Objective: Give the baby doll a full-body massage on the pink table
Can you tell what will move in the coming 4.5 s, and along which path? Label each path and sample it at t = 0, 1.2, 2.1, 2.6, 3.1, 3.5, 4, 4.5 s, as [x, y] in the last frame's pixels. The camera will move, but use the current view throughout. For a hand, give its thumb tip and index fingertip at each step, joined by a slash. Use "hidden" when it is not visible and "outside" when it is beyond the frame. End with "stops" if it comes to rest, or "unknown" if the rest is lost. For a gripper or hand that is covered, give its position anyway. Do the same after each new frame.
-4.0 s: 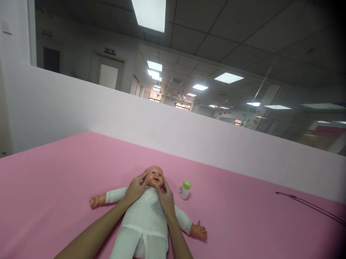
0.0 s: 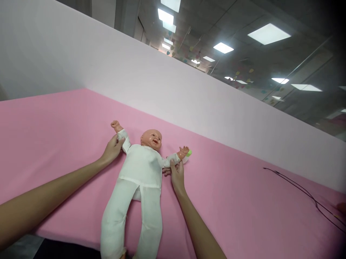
left hand: [126, 137]/[125, 140] [132, 153]/[143, 153] [131, 151]/[141, 148] [131, 146]/[135, 143] [128, 140]/[128, 142] [130, 153]/[141, 151] [127, 138]/[127, 140] [131, 150]/[140, 146]
right hand: [171, 159]/[173, 156] [162, 169]/[159, 163] [161, 167]/[160, 161] [162, 168]/[161, 162] [167, 161]/[165, 162] [161, 169]/[160, 163] [167, 161]/[167, 159] [162, 167]/[160, 159]

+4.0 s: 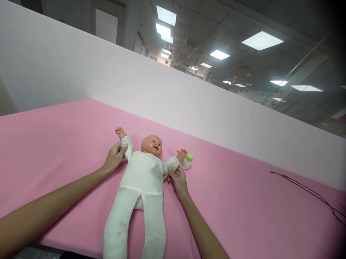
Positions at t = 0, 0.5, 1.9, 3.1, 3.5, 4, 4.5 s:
left hand: [129, 145]/[129, 147] [132, 157]/[141, 153] [132, 159]/[143, 156] [130, 150]/[131, 140] [125, 144]/[114, 130] [120, 147]/[115, 136] [119, 145]/[120, 139]
right hand: [168, 167]/[168, 165] [164, 173]/[162, 166] [162, 176]/[161, 168] [169, 170]/[170, 163] [189, 163]/[188, 159] [187, 166]/[193, 165] [188, 168]/[190, 169]

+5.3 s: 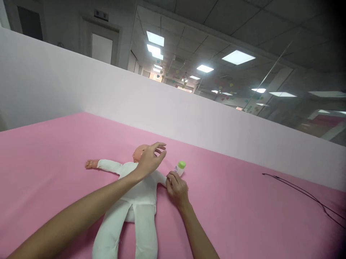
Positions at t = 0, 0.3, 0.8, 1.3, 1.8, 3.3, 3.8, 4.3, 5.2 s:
small bottle with green cap: [180, 169] [180, 169] [180, 169] [179, 169] [171, 165] hidden [166, 165] stops
left hand: [163, 151]/[165, 146] [162, 152]/[163, 150] [171, 152]/[171, 153] [167, 148]/[170, 154] [155, 149]/[165, 158] unknown
right hand: [169, 178]/[166, 178] [170, 178]/[165, 177] [175, 149]/[174, 152] [181, 163]/[184, 161] [173, 163]/[169, 159] [153, 151]/[157, 129] [143, 151]/[151, 133] [158, 173]/[155, 175] [159, 179]/[160, 180]

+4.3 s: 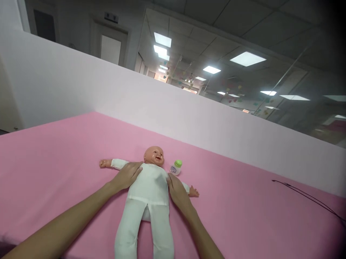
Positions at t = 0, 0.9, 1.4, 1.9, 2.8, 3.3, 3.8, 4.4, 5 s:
left hand: [142, 168]/[145, 165] [139, 170]/[142, 166] [143, 174]/[147, 167] [124, 165]/[116, 166] [125, 157]/[121, 146] [134, 158]/[132, 163] [137, 160]/[134, 167] [135, 175]/[132, 174] [137, 165]/[139, 162]
right hand: [169, 176]/[165, 177] [170, 181]/[170, 182] [162, 185]/[162, 175] [182, 181]/[185, 184] [187, 173]/[189, 174] [175, 177]/[182, 168] [167, 176]/[165, 175] [167, 187]/[167, 184] [167, 182]/[166, 179]

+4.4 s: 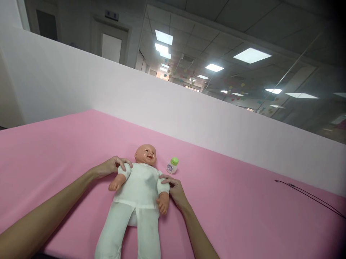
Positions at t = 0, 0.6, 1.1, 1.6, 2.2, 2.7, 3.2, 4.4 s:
left hand: [127, 173]/[125, 173] [130, 163]/[133, 160] [131, 160]/[132, 163] [128, 169]/[130, 167] [131, 158]/[127, 167] [127, 171]/[130, 167] [131, 158]/[130, 165] [131, 160]/[131, 162]
right hand: [161, 186]/[162, 183] [162, 182]/[161, 178] [162, 179]/[162, 181] [161, 186]/[160, 181] [161, 180]/[162, 186] [160, 188]/[159, 181] [161, 180]/[163, 184] [162, 179]/[164, 187]

